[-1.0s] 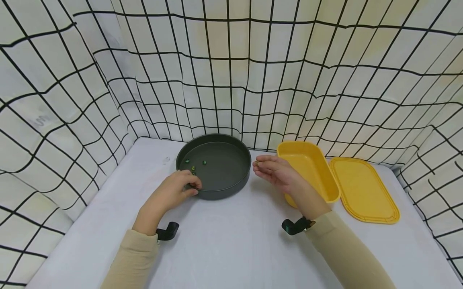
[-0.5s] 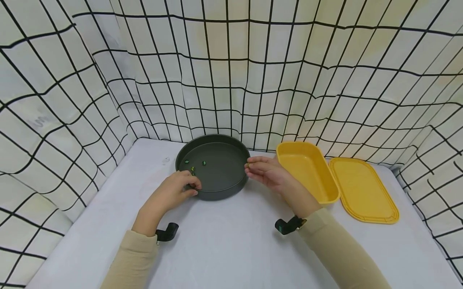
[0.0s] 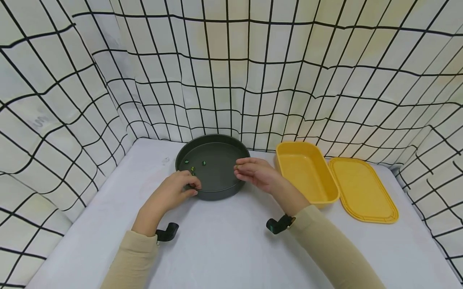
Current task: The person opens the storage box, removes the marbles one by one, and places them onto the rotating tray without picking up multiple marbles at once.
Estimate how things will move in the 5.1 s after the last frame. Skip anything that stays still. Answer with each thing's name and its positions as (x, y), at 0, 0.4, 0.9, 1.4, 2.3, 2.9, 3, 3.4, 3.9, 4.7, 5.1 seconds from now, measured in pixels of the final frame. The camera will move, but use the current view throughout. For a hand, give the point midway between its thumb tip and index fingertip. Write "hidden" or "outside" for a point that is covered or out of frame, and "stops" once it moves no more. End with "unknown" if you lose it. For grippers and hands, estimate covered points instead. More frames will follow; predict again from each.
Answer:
right hand: (228, 164) (223, 165) (212, 165) (207, 165) (209, 164) (218, 164) (222, 163) (243, 163) (269, 164) (285, 175) (283, 185)

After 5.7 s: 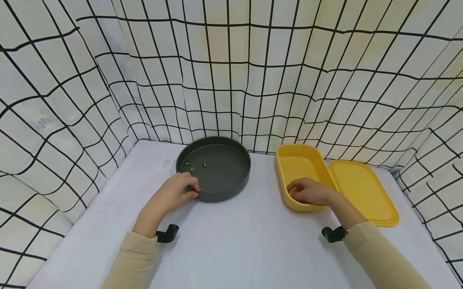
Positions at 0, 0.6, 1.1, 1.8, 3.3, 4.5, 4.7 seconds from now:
right hand: (279, 194) (281, 195) (281, 195) (281, 189) (268, 172) (245, 169) (242, 169)

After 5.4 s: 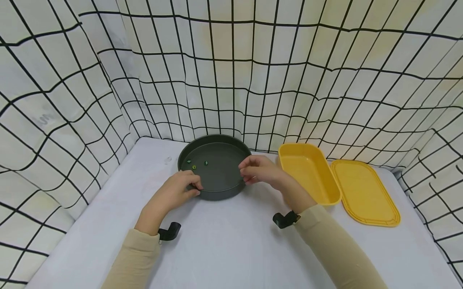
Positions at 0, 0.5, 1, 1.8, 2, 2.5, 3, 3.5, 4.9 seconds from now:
right hand: (232, 170) (224, 170) (218, 171) (218, 171) (218, 171) (218, 171) (226, 167) (246, 164) (285, 175)

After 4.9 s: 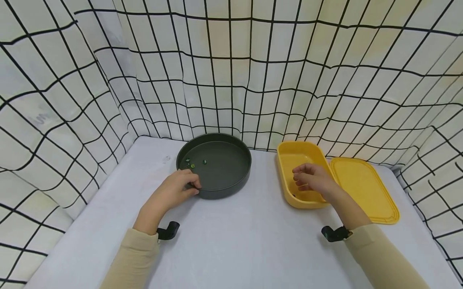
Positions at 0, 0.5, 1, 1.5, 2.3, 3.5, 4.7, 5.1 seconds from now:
right hand: (284, 173) (282, 183) (281, 189) (281, 193) (280, 189) (275, 172) (250, 171) (243, 170)

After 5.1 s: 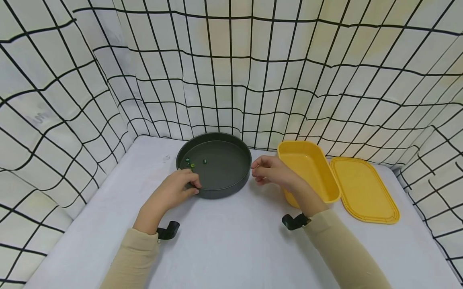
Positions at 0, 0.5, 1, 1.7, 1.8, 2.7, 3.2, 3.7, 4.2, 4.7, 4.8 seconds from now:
right hand: (243, 169) (233, 168) (226, 168) (216, 170) (215, 170) (212, 172) (212, 171) (225, 171) (257, 168) (284, 166) (286, 169)

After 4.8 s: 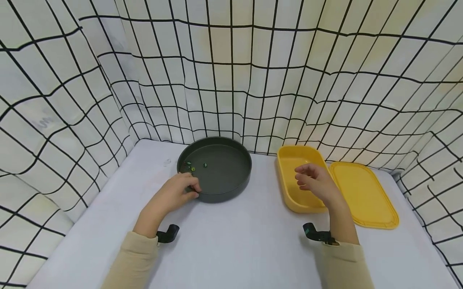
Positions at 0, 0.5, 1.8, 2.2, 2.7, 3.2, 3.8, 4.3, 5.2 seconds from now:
blue marble: hidden hidden hidden hidden hidden (295, 179) (290, 170) (283, 172) (270, 177)
right hand: (286, 174) (281, 184) (283, 198) (283, 198) (281, 194) (285, 178) (281, 168) (273, 170) (261, 175)

